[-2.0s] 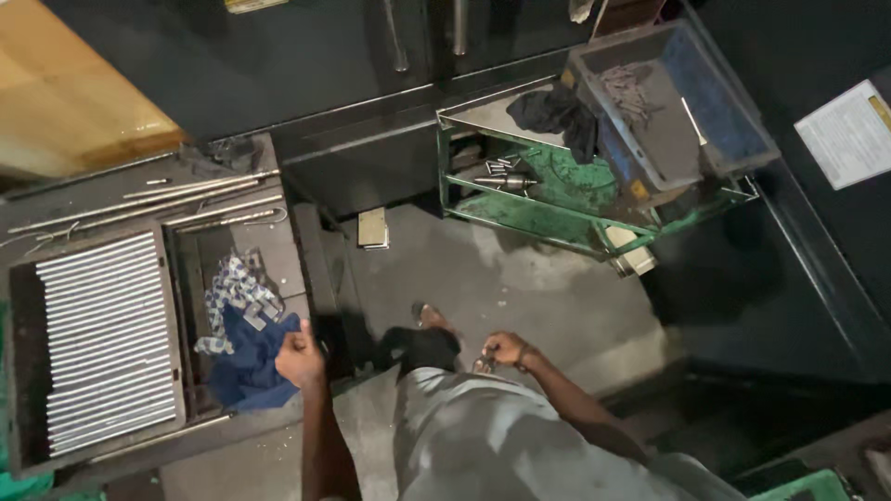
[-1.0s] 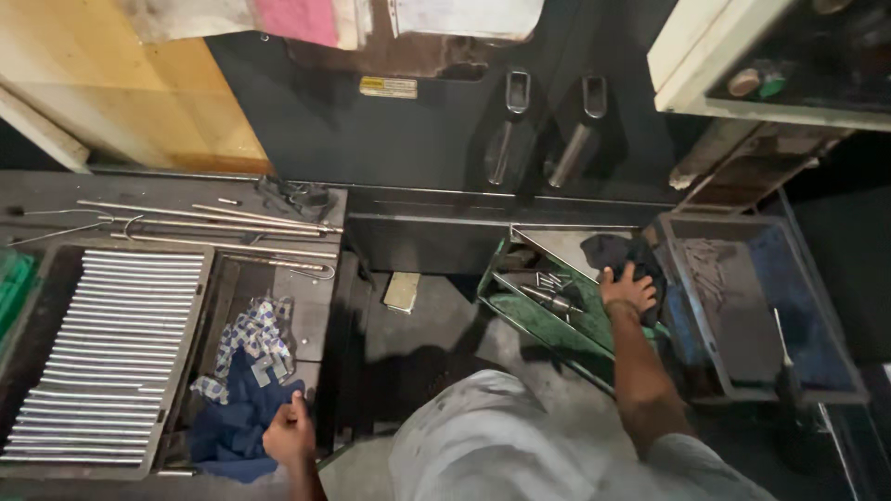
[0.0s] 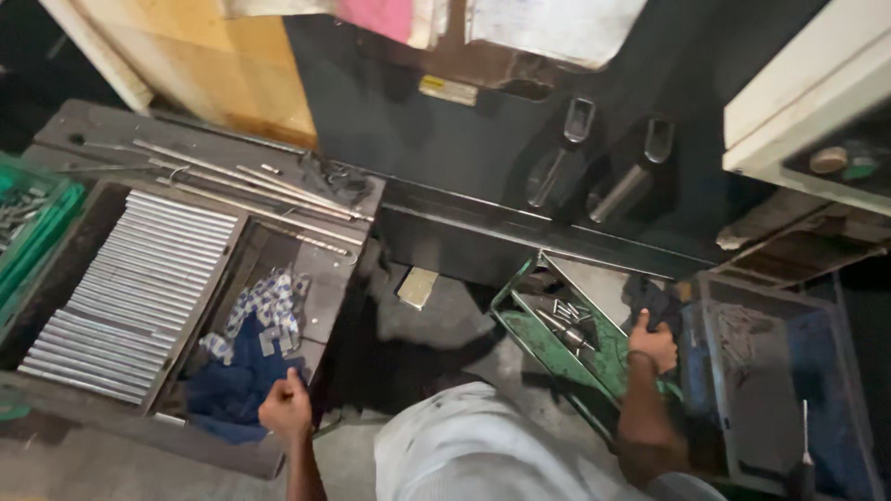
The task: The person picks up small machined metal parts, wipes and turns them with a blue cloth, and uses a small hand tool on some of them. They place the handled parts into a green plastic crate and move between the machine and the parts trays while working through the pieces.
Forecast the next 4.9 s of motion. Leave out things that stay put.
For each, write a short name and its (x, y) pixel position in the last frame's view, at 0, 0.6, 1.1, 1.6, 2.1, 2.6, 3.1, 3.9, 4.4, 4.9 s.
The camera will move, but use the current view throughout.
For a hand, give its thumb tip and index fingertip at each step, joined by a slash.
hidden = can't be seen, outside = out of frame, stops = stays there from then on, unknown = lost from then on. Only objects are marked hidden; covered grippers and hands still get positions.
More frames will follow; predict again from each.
black rag: (651, 303) (652, 290) (647, 286) (649, 288) (649, 292) (647, 293) (645, 293) (643, 296) (640, 302) (642, 311)
left hand: (290, 361)/(293, 383) (272, 361)/(279, 381) (276, 357)/(283, 378) (276, 356)/(282, 377) (277, 357)/(281, 377) stops
right hand: (642, 302)/(656, 324) (650, 295)/(653, 314) (641, 281)/(648, 301) (646, 292)/(655, 312) (647, 293)/(655, 317) (648, 291)/(657, 316) (647, 293)/(658, 313) (643, 293)/(649, 316) (651, 299)/(650, 320) (653, 308)/(656, 324)

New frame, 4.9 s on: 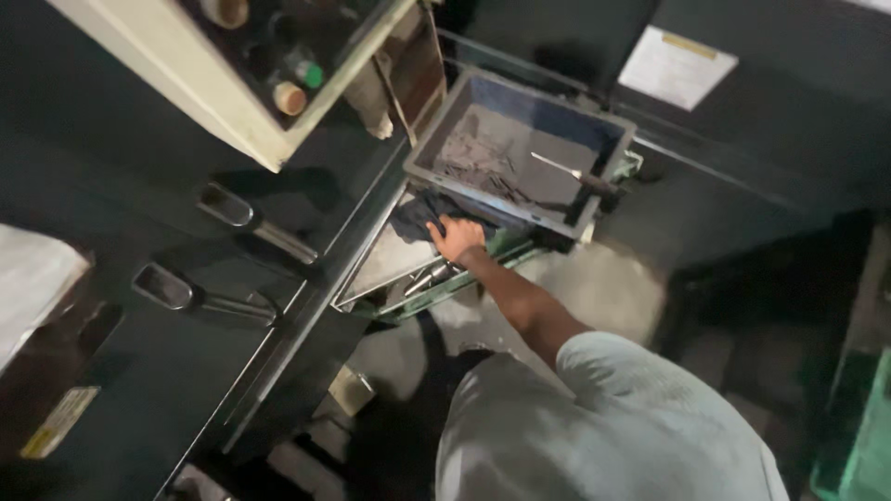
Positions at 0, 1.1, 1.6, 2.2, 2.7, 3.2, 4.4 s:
black rag: (425, 216) (424, 218) (423, 220) (425, 220) (423, 222) (441, 236) (441, 236)
small metal sleeve: hidden hidden hidden hidden hidden (470, 154) (570, 312)
right hand: (420, 219)/(436, 217) (422, 222)/(442, 214) (416, 221)/(436, 215) (422, 223)/(439, 213) (416, 227)/(437, 211) (452, 155)/(452, 150) (574, 304)/(565, 321)

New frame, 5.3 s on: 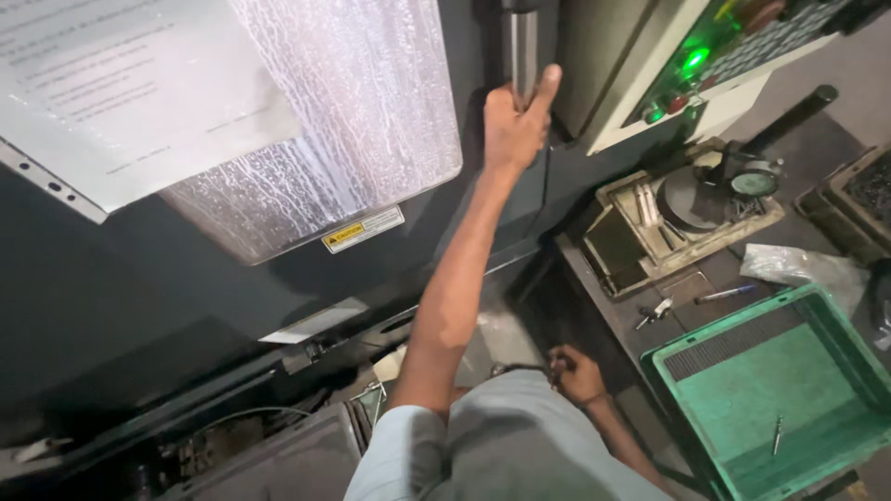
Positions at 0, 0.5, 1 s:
small metal sleeve: (560, 362) (539, 318) (531, 278)
left hand: (555, 72)/(541, 113) (558, 89)/(531, 118) (571, 95)/(539, 125)
right hand: (554, 354)/(550, 356) (536, 315)/(537, 306) (530, 277)/(529, 270)

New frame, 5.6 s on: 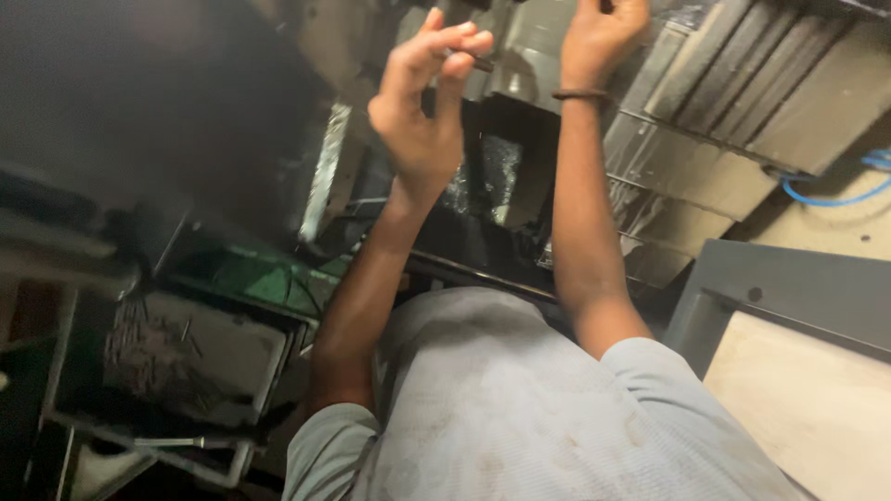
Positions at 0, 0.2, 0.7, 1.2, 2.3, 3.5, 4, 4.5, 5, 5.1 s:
dark sliding machine door with wet window: (146, 104) (146, 104) (146, 104) (92, 162) (143, 243) (320, 332) (320, 332) hidden hidden hidden
small metal sleeve: (473, 60) (403, 56) (401, 124) outside (308, 376) hidden outside outside outside outside
left hand: (467, 70)/(465, 50) (360, 53)/(394, 41) (423, 109)/(390, 108) (42, 194)/(12, 199) (328, 368)/(317, 372) outside outside outside outside outside
right hand: outside outside outside/(599, 5) outside (632, 98)/(616, 53) (509, 479)/(544, 476) outside outside outside outside

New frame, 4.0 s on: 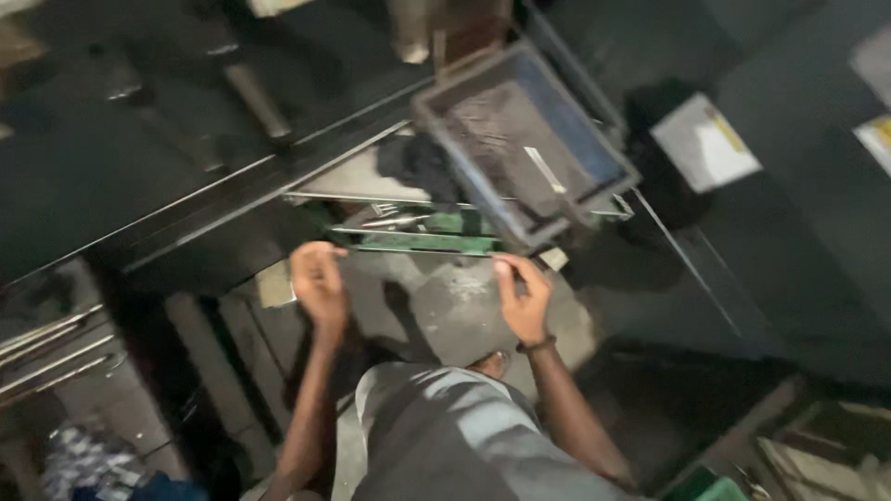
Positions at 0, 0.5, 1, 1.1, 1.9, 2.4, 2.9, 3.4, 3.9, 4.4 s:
black rag: (418, 164) (418, 164) (418, 164) (418, 164) (418, 164) (418, 164) (418, 164) (418, 164) (413, 154) (382, 148)
dark sliding machine door with papers and pink sheet: (63, 139) (63, 139) outside outside outside outside outside outside outside outside
small metal sleeve: (338, 252) (139, 363) (101, 197) (120, 185) outside (90, 128) (197, 170) (64, 195) outside outside
small metal sleeve: hidden hidden hidden hidden hidden (91, 81) (196, 162) hidden hidden hidden
left hand: (330, 256)/(335, 258) (134, 344)/(150, 344) (108, 201)/(97, 192) (113, 190)/(104, 184) outside (98, 140)/(74, 120) (198, 179)/(198, 151) (71, 195)/(88, 191) outside outside
right hand: (500, 264)/(499, 258) (162, 108)/(210, 93) (175, 197)/(157, 175) (170, 132)/(156, 129) outside (86, 79)/(93, 78) (196, 173)/(198, 164) (399, 24)/outside (402, 159)/(424, 156) (366, 154)/(396, 132)

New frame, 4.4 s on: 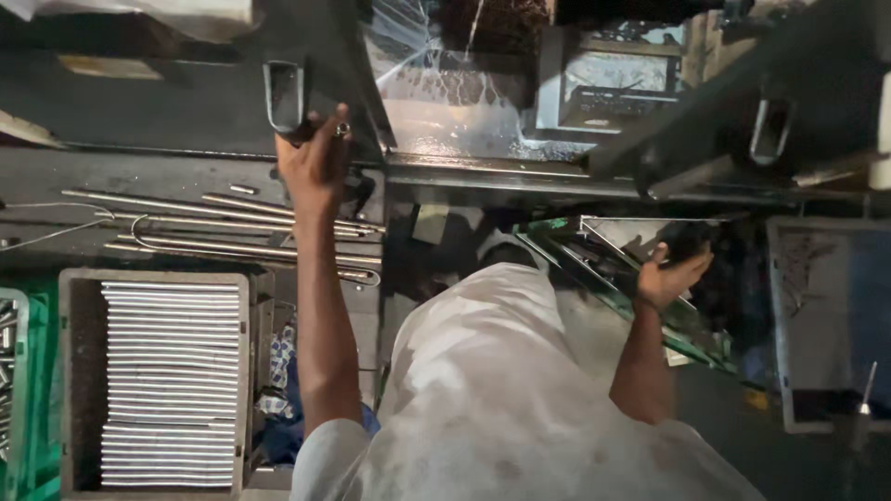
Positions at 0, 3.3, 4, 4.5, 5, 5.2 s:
dark sliding machine door with papers and pink sheet: (160, 70) (231, 78) (229, 69) (244, 68) (251, 71) (241, 60)
small metal sleeve: (343, 129) (338, 114) stops
left hand: (342, 135)/(341, 114) (324, 108)/(324, 94) (321, 117)/(321, 92) (325, 114)/(320, 93) stops

